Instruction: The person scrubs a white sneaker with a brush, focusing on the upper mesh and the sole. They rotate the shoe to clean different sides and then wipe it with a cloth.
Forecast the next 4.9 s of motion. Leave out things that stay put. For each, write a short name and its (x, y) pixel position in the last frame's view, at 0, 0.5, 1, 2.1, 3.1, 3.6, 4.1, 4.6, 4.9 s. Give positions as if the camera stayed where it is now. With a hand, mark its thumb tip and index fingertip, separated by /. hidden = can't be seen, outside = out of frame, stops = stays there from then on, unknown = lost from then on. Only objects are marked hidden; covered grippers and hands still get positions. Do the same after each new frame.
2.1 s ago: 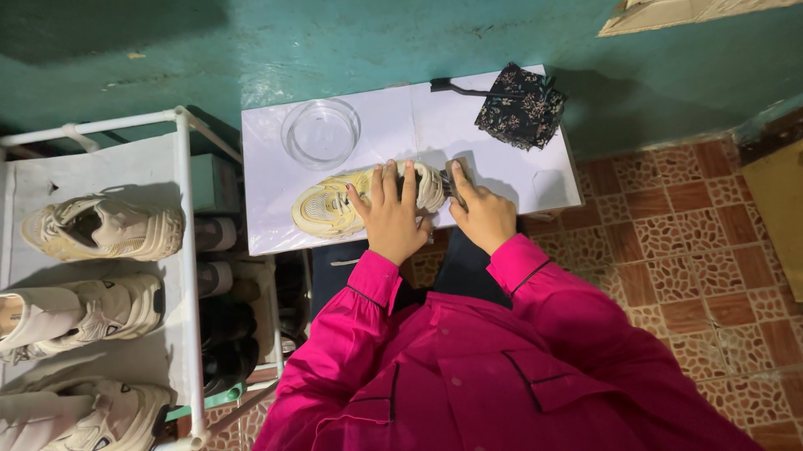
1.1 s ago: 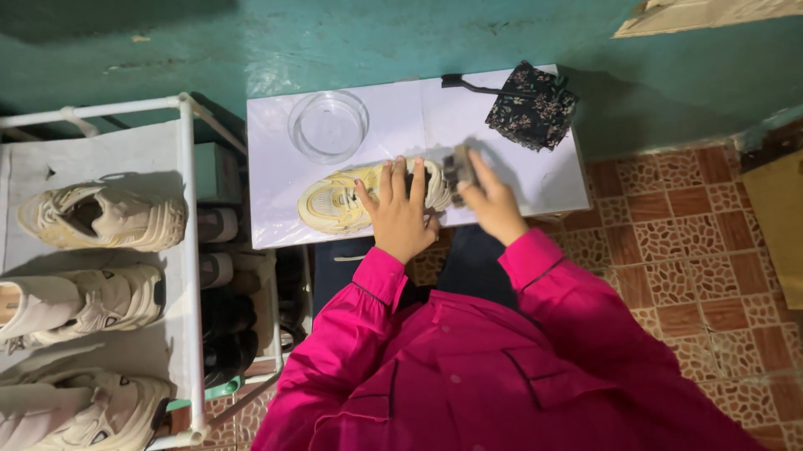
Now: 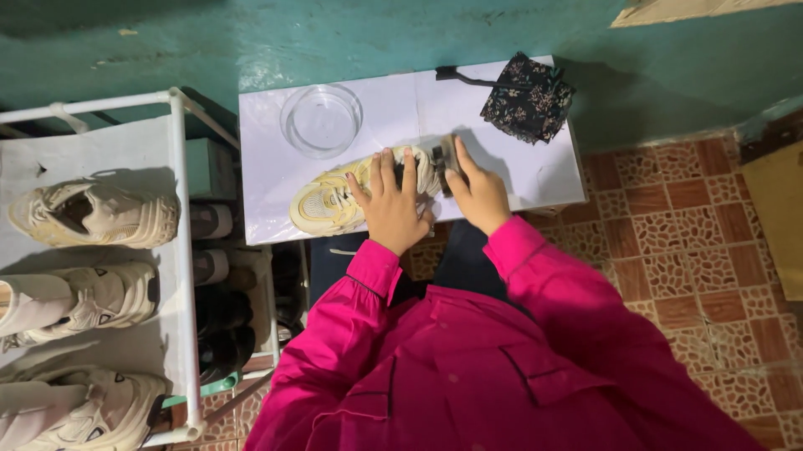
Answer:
wooden shoe brush: (445, 165) (468, 161) (455, 201) (451, 175) (455, 173) (455, 171) (454, 171) (450, 166) (459, 148)
right hand: (450, 174)/(456, 140) (474, 168)/(480, 138) (458, 212)/(461, 179) (453, 188)/(456, 151) (458, 193)/(450, 151) (457, 191)/(452, 148) (456, 195)/(445, 156) (445, 190)/(446, 147) (452, 167)/(461, 123)

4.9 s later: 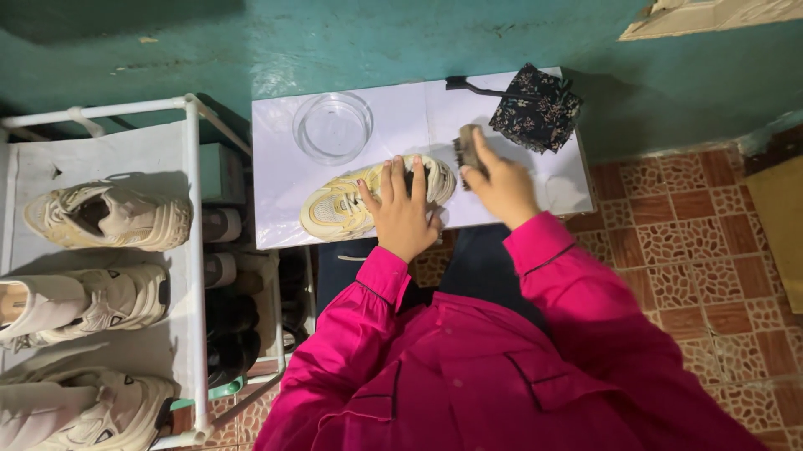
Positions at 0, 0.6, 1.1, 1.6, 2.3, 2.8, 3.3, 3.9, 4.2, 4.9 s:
white and yellow sneaker: (378, 198) (377, 200) (381, 192) (408, 186) (435, 180) (443, 185) stops
wooden shoe brush: (469, 155) (462, 159) (459, 167) (511, 145) (538, 135) (497, 142) (505, 132) (514, 129) (509, 131) (493, 138)
left hand: (432, 217)/(416, 159) (431, 217)/(416, 160) (388, 226)/(354, 165) (369, 214)/(314, 177) (401, 233)/(360, 169) (410, 238)/(376, 178) (414, 239)/(382, 180) stops
right hand: (462, 173)/(471, 131) (466, 163)/(470, 139) (469, 174)/(472, 149) (523, 154)/(529, 123) (550, 142)/(558, 115) (490, 159)/(486, 137) (501, 150)/(501, 131) (511, 148)/(513, 132) (509, 149)/(511, 132) (496, 152)/(493, 137)

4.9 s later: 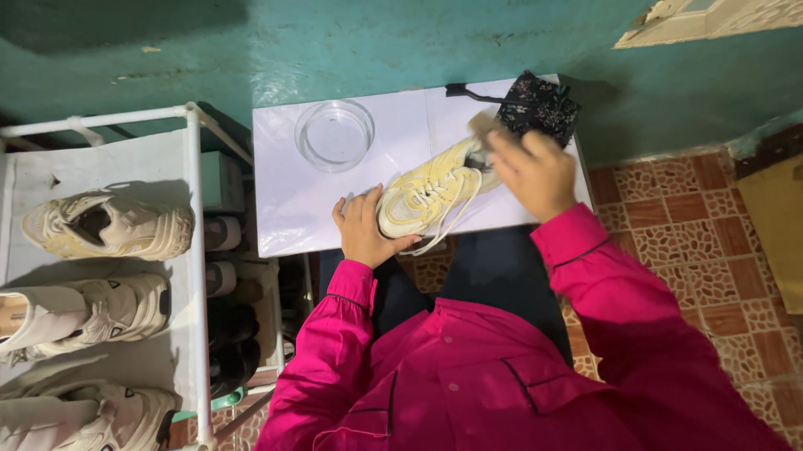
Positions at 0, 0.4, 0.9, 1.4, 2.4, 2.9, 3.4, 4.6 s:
wooden shoe brush: (492, 142) (483, 166) (481, 166) (465, 184) (454, 208) (472, 179) (461, 181) (424, 215)
right hand: (494, 156)/(492, 141) (486, 181)/(490, 151) (486, 176)/(486, 151) (476, 193)/(472, 168) (462, 232)/(459, 207) (468, 200)/(475, 171) (459, 197)/(452, 175) (423, 232)/(416, 217)

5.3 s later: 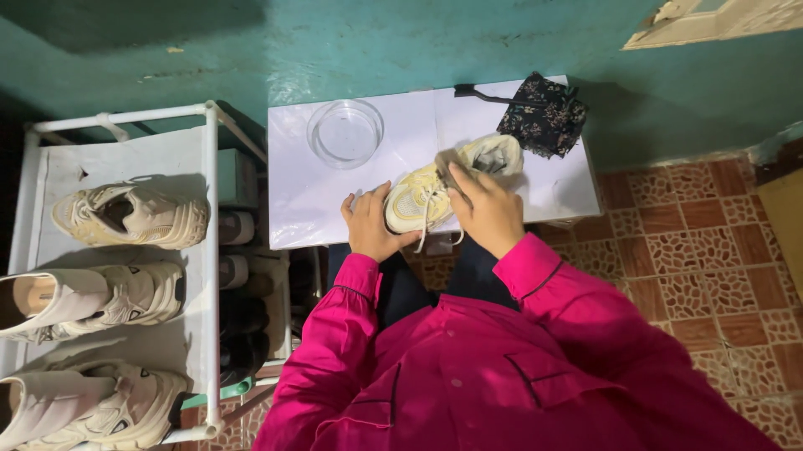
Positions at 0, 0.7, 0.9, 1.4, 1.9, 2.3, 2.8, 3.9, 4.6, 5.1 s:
wooden shoe brush: (453, 178) (450, 183) (437, 203) (438, 197) (467, 181) (463, 186) (414, 223) (410, 208) (416, 197) (416, 201)
right hand: (450, 193)/(449, 167) (455, 205)/(447, 182) (438, 228)/(428, 206) (447, 215)/(432, 195) (467, 207)/(462, 184) (462, 210)/(457, 190) (422, 242)/(409, 223) (413, 224)/(403, 205) (405, 225)/(408, 186) (411, 228)/(403, 190)

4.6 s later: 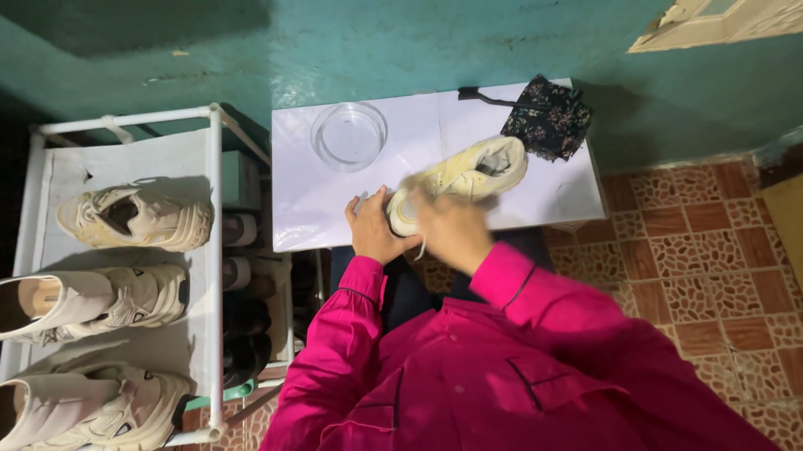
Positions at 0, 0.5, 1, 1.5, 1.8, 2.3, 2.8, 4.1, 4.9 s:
wooden shoe brush: (420, 200) (420, 205) (451, 161) (436, 168) (431, 174) (448, 147) (436, 162) (448, 156) (428, 174)
right hand: (410, 228)/(413, 190) (416, 231)/(407, 194) (451, 179)/(443, 154) (446, 167)/(436, 158) (441, 172)/(431, 167) (458, 149)/(451, 143) (445, 167)/(432, 158) (456, 161)/(446, 152) (439, 179)/(425, 171)

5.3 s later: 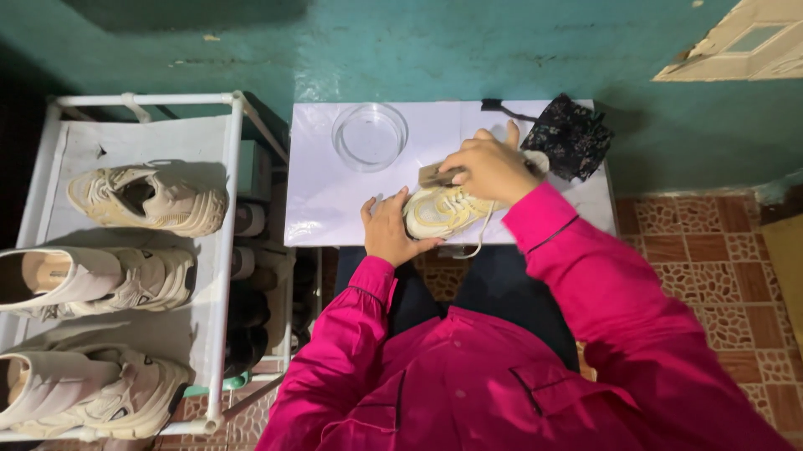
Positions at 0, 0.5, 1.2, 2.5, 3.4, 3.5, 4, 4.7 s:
white and yellow sneaker: (474, 194) (474, 195) (475, 194) (476, 193) (476, 193) (477, 194) (478, 190) (472, 171)
wooden shoe brush: (448, 173) (451, 172) (565, 148) (455, 212) (552, 182) (536, 197) (511, 208) (502, 154)
left hand: (440, 241)/(406, 188) (440, 243)/(404, 189) (443, 245)/(404, 191) (439, 243)/(407, 188) (437, 245)/(420, 193) (438, 246)/(422, 196) (440, 245)/(423, 206) (437, 230)/(412, 191)
right hand: (455, 180)/(444, 173) (461, 175)/(450, 165) (598, 162)/(603, 141) (469, 226)/(451, 224) (545, 200)/(577, 175) (524, 215)/(557, 189) (505, 219)/(521, 199) (509, 178)/(507, 150)

